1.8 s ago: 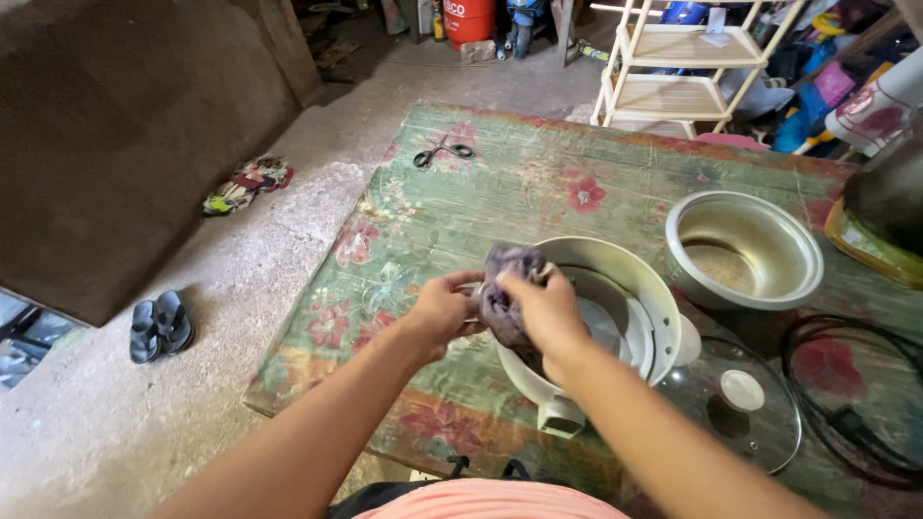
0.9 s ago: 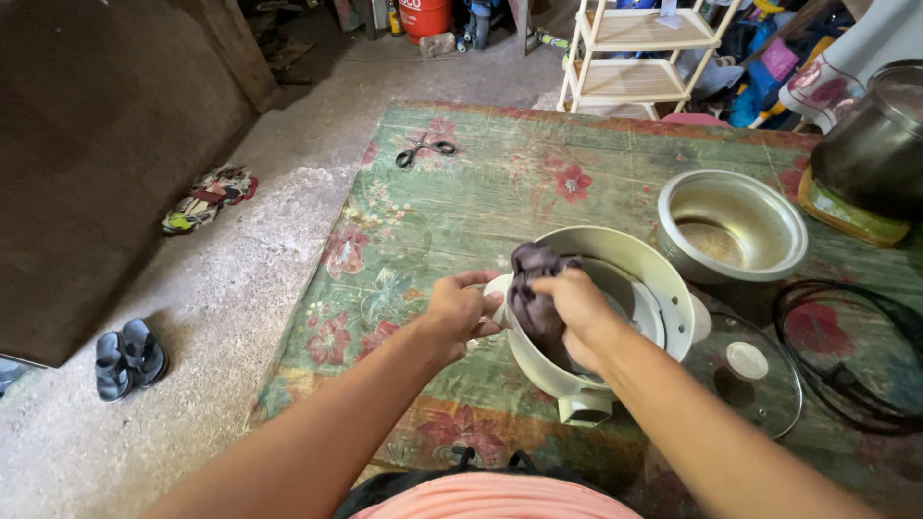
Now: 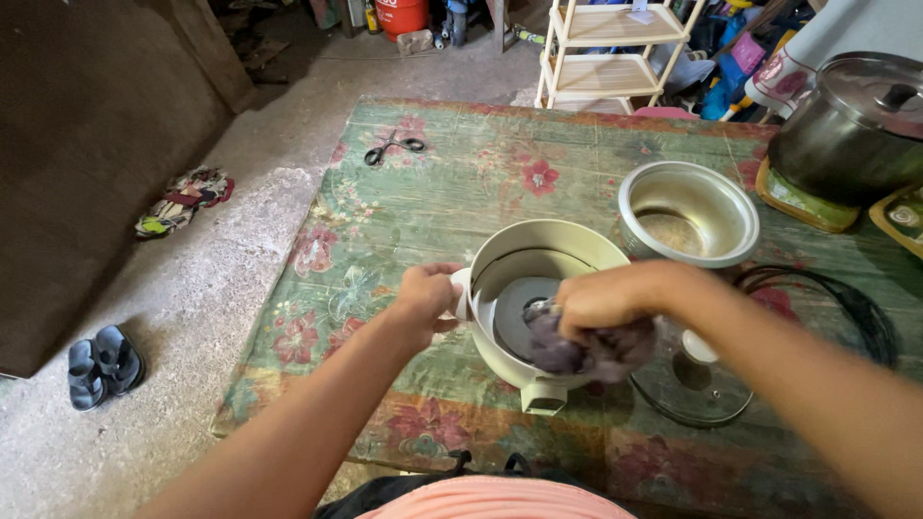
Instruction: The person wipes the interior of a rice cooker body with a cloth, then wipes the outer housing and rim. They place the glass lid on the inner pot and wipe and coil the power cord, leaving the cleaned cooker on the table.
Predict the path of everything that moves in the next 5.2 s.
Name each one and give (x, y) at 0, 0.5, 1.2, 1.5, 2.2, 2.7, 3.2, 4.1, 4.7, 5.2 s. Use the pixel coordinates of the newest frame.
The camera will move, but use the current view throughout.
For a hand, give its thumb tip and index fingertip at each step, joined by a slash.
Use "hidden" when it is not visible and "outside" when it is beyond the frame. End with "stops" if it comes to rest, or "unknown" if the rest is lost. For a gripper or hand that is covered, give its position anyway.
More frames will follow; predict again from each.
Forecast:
gray-purple cloth: (588, 346) (557, 230) (537, 350) (527, 296) (568, 318) (570, 362) (529, 286) (578, 342) (603, 280) (553, 356)
left hand: (455, 290)/(462, 273) (481, 232)/(485, 234) (495, 241)/(499, 242) stops
right hand: (580, 341)/(587, 341) (597, 284)/(582, 275) (520, 333)/(534, 337) (530, 280)/(539, 254) (566, 304)/(565, 299) (562, 345)/(571, 341) (526, 282)/(524, 272) (601, 338)/(583, 360) (584, 322)/(585, 309) (520, 355)/(528, 358)

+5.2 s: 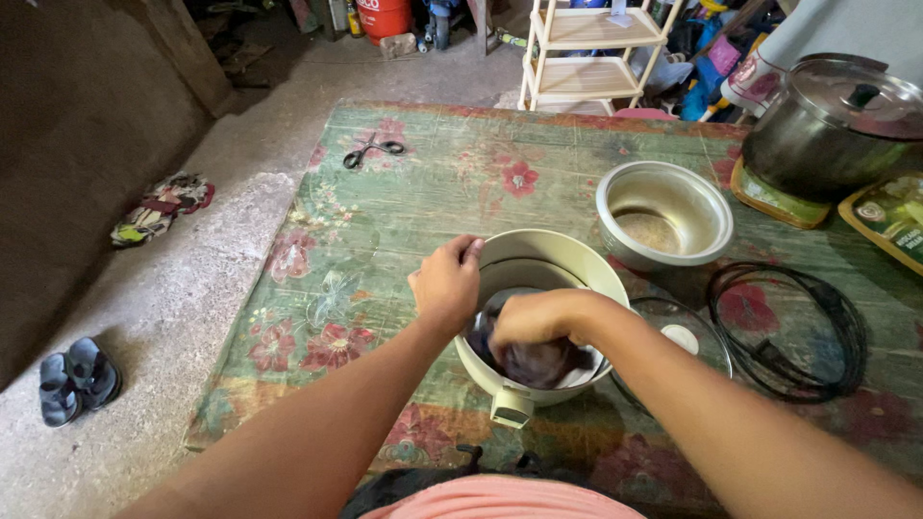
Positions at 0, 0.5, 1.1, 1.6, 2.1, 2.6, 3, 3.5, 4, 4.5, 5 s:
gray-purple cloth: (534, 356) (511, 276) (500, 323) (539, 360) (519, 252) (550, 273) (573, 296) (564, 305) (536, 343) (587, 289) (531, 359)
left hand: (478, 244)/(479, 245) (483, 252)/(500, 250) (476, 250)/(493, 249) (474, 258)/(481, 255) (474, 252)/(480, 249) (475, 255)/(483, 255) (475, 255)/(482, 256) (477, 256)/(485, 255) (478, 254)/(487, 253) stops
right hand: (501, 355)/(510, 359) (517, 263)/(515, 267) (486, 308)/(486, 313) (542, 361)/(544, 362) (541, 311)/(505, 278) (566, 316)/(564, 301) (555, 336)/(569, 322) (560, 361)/(526, 289) (565, 337)/(526, 320) (567, 320)/(554, 302) (533, 361)/(541, 352)

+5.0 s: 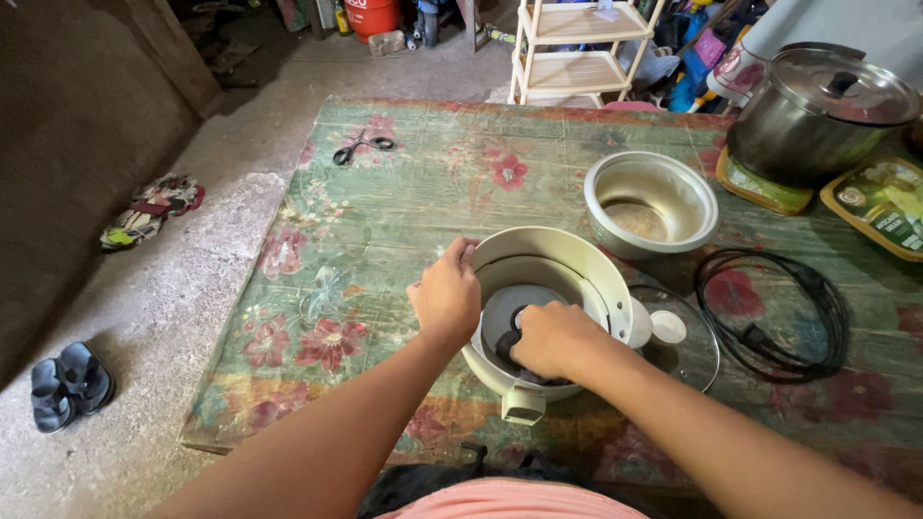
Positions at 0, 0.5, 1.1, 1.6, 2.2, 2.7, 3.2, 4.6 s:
gray-purple cloth: (522, 349) (574, 312) (518, 357) (582, 351) (564, 337) (505, 297) (555, 251) (519, 347)
right hand: (524, 351)/(533, 342) (554, 296)/(554, 292) (491, 325)/(490, 337) (541, 350)/(554, 350) (535, 324)/(538, 331) (528, 335)/(488, 312) (556, 299)/(537, 279) (505, 331)/(498, 333)

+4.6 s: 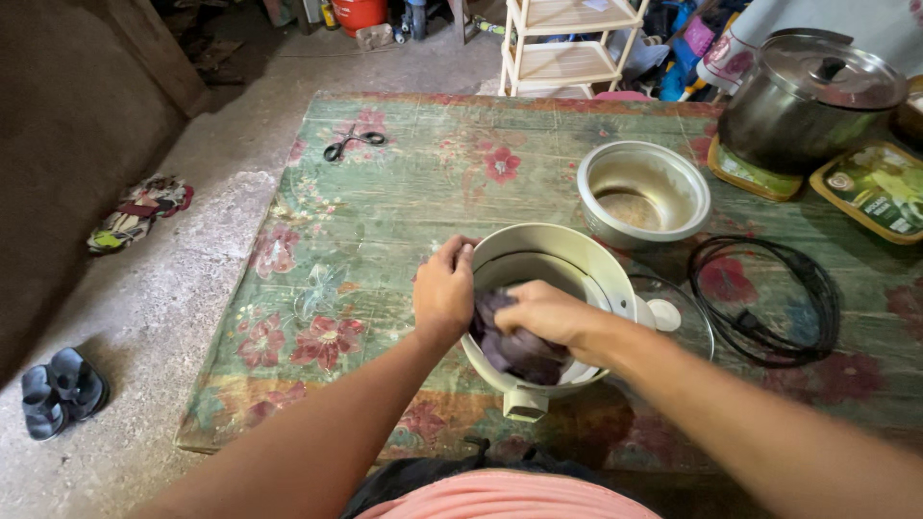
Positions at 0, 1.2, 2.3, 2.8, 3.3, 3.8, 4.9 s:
gray-purple cloth: (516, 343) (584, 240) (517, 369) (562, 305) (488, 322) (511, 334) (504, 319)
left hand: (465, 246)/(475, 245) (472, 248)/(475, 247) (470, 251)/(477, 250) (470, 246)/(476, 244) (460, 244)/(463, 255) (459, 244)/(452, 253) (469, 245)/(463, 254)
right hand: (502, 328)/(495, 329) (572, 297)/(570, 288) (490, 341)/(484, 332) (565, 286)/(550, 278) (484, 308)/(472, 303) (505, 322)/(504, 325) (526, 335)/(499, 340)

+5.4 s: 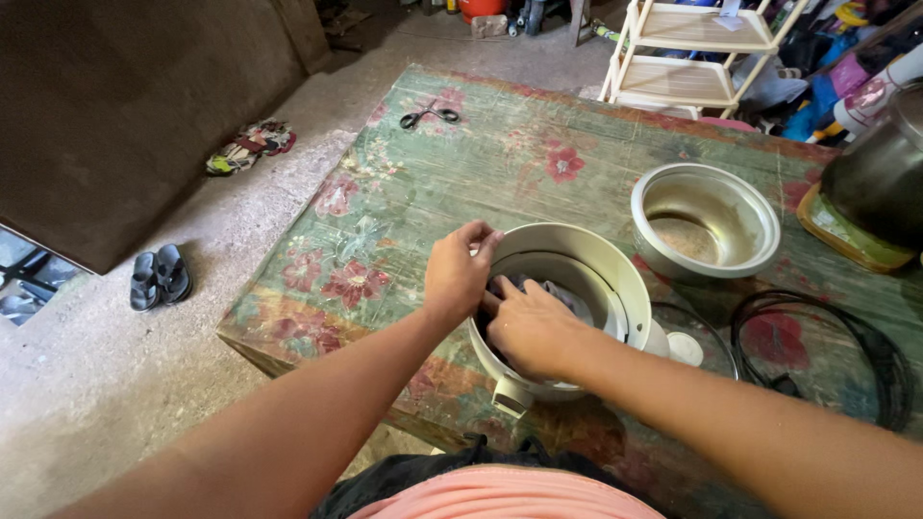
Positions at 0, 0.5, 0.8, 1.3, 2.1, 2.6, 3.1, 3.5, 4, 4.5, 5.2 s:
gray-purple cloth: (502, 310) (560, 318) (525, 284) (568, 350) (512, 301) (562, 365) (629, 328) (660, 405) (688, 368) (684, 443) (676, 437)
left hand: (499, 233)/(493, 238) (500, 235)/(495, 240) (500, 233)/(492, 239) (497, 230)/(490, 239) (501, 234)/(495, 242) (501, 236)/(497, 242) (498, 236)/(492, 246) (528, 267)/(511, 232) (638, 433)/(634, 372) (625, 411)/(650, 372) (623, 422)/(649, 382)
right hand: (515, 351)/(514, 348) (595, 320)/(560, 347) (548, 309)/(511, 290) (551, 313)/(568, 309) (510, 321)/(498, 299) (575, 363)/(541, 369) (622, 352)/(613, 323) (683, 385)/(647, 356) (714, 354)/(707, 326) (701, 419)/(678, 391) (698, 435)/(675, 390)

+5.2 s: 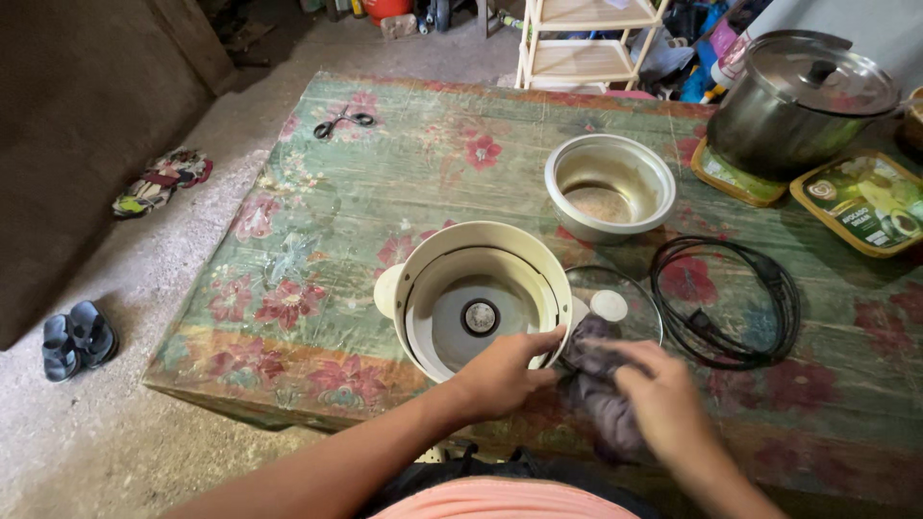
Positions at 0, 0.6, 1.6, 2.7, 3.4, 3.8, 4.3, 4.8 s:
gray-purple cloth: (603, 382) (581, 300) (478, 229) (470, 249) (497, 196) (493, 190) (522, 230) (489, 257)
cream rice cooker body: (480, 307) (450, 283) (423, 278) (427, 279) (451, 276) (454, 272) (444, 270) (443, 271)
left hand: (552, 378)/(571, 338) (439, 237)/(442, 220) (396, 225)/(410, 208) (423, 222)/(434, 210) (461, 220)/(466, 209) (466, 215)/(465, 203) (465, 213)/(475, 209) (472, 208)/(480, 204)
right hand: (620, 376)/(596, 341) (602, 288)/(579, 258) (465, 197)/(460, 183) (467, 239)/(467, 217) (490, 151)/(490, 146) (468, 175)/(474, 157) (504, 217)/(519, 184) (479, 277)/(481, 243)

